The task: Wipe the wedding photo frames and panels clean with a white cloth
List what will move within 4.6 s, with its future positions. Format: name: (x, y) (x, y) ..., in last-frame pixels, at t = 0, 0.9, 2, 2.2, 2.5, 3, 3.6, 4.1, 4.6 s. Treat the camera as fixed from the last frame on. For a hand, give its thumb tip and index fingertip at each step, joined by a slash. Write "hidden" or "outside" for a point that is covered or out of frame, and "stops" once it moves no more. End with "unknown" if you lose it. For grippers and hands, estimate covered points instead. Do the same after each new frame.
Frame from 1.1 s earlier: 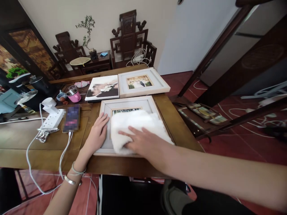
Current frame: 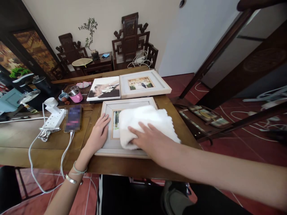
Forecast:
white cloth: (147, 127) (152, 135) (152, 115) (151, 107) (151, 108) (160, 136) (152, 109) (157, 121) (156, 126)
right hand: (151, 150)/(132, 143) (155, 159)/(135, 152) (157, 128)/(140, 127) (155, 120)/(141, 120) (157, 122)/(140, 120) (168, 155)/(156, 165) (156, 122)/(142, 122) (155, 143)/(142, 136) (159, 154)/(142, 142)

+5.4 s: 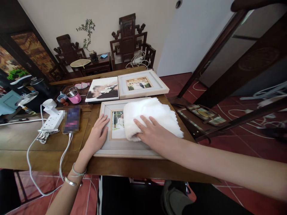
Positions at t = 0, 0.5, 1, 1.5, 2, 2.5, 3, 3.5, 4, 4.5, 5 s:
white cloth: (151, 119) (151, 117) (153, 124) (152, 123) (152, 122) (152, 122) (152, 122) (150, 129) (151, 115) (147, 120) (155, 125)
right hand: (147, 138)/(138, 135) (148, 137)/(139, 134) (148, 145)/(139, 140) (146, 142)/(138, 138) (147, 143)/(138, 138) (147, 143)/(138, 138) (146, 142)/(138, 138) (148, 152)/(135, 146) (153, 131)/(140, 130) (152, 137)/(134, 134) (156, 148)/(138, 143)

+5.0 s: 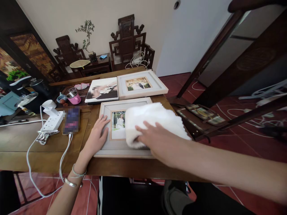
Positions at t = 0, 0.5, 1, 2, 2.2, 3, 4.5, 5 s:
white cloth: (154, 125) (150, 107) (152, 143) (146, 123) (140, 100) (148, 104) (148, 140) (140, 104)
right hand: (155, 148)/(138, 143) (155, 121)/(136, 117) (155, 162)/(134, 159) (153, 143)/(127, 133) (142, 116)/(124, 108) (153, 118)/(133, 113) (158, 183)/(130, 163) (141, 118)/(125, 114)

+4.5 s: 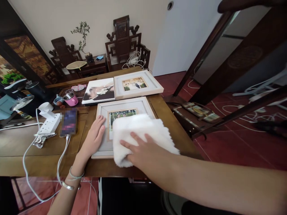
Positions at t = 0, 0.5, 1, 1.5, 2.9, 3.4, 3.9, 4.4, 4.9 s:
white cloth: (143, 140) (135, 104) (129, 102) (161, 121) (140, 109) (147, 136) (133, 106) (132, 149) (126, 100)
right hand: (154, 182)/(127, 163) (137, 118)/(121, 114) (135, 111)/(120, 115) (160, 144)/(143, 140) (143, 126)/(127, 122) (148, 170)/(126, 152) (134, 121)/(120, 116) (134, 181)/(114, 167) (127, 115)/(114, 112)

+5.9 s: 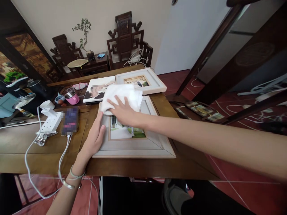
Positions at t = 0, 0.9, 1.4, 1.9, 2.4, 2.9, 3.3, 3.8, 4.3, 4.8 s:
white cloth: (122, 100) (136, 109) (134, 131) (154, 99) (168, 137) (160, 100) (174, 153) (151, 100) (162, 150) (145, 96)
left hand: (104, 127)/(103, 112) (105, 127)/(108, 117) (106, 127)/(109, 118) stops
right hand: (120, 115)/(109, 112) (138, 126)/(122, 122) (136, 156)/(119, 150) (153, 112)/(140, 112) (164, 168)/(143, 156) (157, 114)/(143, 110) (156, 175)/(146, 171) (150, 112)/(137, 108) (154, 190)/(134, 166) (144, 109)/(130, 103)

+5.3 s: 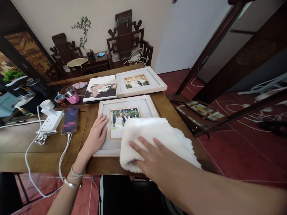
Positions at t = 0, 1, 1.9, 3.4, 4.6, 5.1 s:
white cloth: (156, 145) (152, 152) (147, 135) (146, 130) (132, 124) (128, 114)
right hand: (145, 169)/(130, 162) (141, 185)/(125, 172) (148, 166)/(126, 151) (140, 152)/(132, 152) (131, 145)/(120, 139) (124, 131)/(119, 130)

